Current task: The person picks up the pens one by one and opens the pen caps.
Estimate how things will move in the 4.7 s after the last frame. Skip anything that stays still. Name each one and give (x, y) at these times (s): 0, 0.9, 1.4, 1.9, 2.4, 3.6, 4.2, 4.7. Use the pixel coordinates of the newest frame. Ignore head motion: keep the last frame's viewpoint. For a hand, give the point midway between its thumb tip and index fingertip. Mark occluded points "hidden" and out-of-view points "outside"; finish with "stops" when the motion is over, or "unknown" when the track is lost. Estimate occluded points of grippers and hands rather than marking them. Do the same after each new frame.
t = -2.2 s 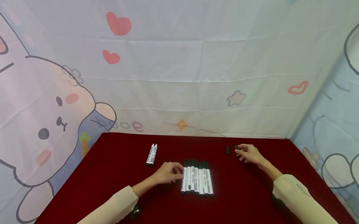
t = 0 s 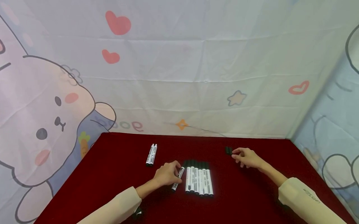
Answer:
white marker pen: (178, 179) (172, 167) (180, 170) (185, 173) (190, 175) stops
black pen cap: (184, 164) (184, 159) (195, 169) (201, 172) (205, 176) (204, 178) stops
left hand: (180, 171) (173, 163) (179, 166) (184, 169) (189, 171) (193, 175) stops
right hand: (228, 152) (219, 161) (213, 165) (205, 171) (202, 174) (199, 179) stops

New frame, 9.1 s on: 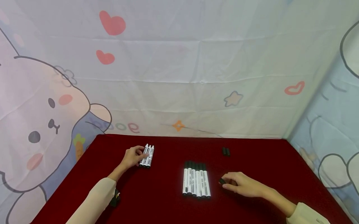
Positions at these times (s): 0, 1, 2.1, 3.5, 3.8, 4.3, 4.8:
black pen cap: (222, 182) (221, 182) (224, 179) (238, 152) (237, 150) (231, 151) (230, 151)
left hand: (147, 149) (147, 149) (156, 148) (178, 165) (181, 168) (183, 171) (185, 172)
right hand: (218, 181) (217, 181) (220, 177) (231, 151) (230, 149) (226, 148) (225, 148)

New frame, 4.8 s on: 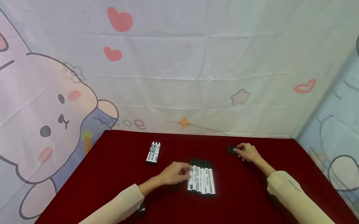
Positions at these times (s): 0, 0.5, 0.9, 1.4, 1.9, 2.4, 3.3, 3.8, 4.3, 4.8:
white marker pen: (190, 179) (190, 180) (190, 180) (189, 179) (188, 179) (184, 177) (178, 168) (183, 166) (187, 170) (189, 173)
black pen cap: (191, 162) (192, 162) (191, 162) (191, 162) (191, 163) (190, 162) (189, 155) (198, 157) (204, 167) (206, 171)
left hand: (190, 170) (191, 172) (191, 172) (189, 170) (188, 171) (184, 171) (179, 162) (183, 162) (186, 166) (188, 169)
right hand: (231, 146) (232, 146) (234, 149) (234, 153) (233, 156) (231, 159) (230, 159) (224, 162) (212, 164) (208, 169)

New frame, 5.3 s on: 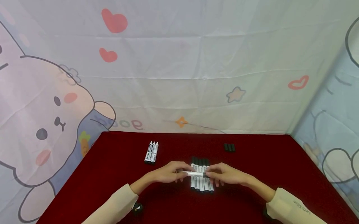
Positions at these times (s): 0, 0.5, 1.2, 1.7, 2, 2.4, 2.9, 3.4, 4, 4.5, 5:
white marker pen: (191, 174) (191, 174) (191, 175) (192, 174) (192, 173) (194, 174) (181, 171) (180, 169) (175, 172) (168, 167) (161, 160)
black pen cap: (208, 175) (208, 175) (205, 176) (205, 174) (205, 173) (207, 174) (227, 168) (227, 170) stops
left hand: (189, 169) (192, 171) (194, 174) (194, 172) (195, 170) (195, 171) (183, 168) (182, 166) (178, 168) (171, 163) (164, 156)
right hand: (203, 172) (201, 176) (198, 175) (200, 175) (201, 172) (202, 170) (221, 165) (222, 168) (223, 170) stops

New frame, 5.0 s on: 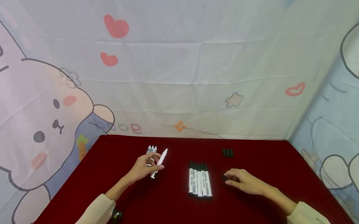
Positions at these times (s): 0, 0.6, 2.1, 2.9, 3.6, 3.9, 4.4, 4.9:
white marker pen: (159, 164) (153, 156) (141, 153) stops
black pen cap: (224, 178) (224, 177) (226, 181) (226, 181) (226, 182) (227, 181) (227, 178) (233, 174)
left hand: (163, 160) (156, 151) (145, 149) (146, 151) (145, 151) (145, 149) (153, 150) (163, 156)
right hand: (220, 176) (220, 175) (222, 179) (222, 179) (222, 179) (223, 179) (223, 176) (227, 173)

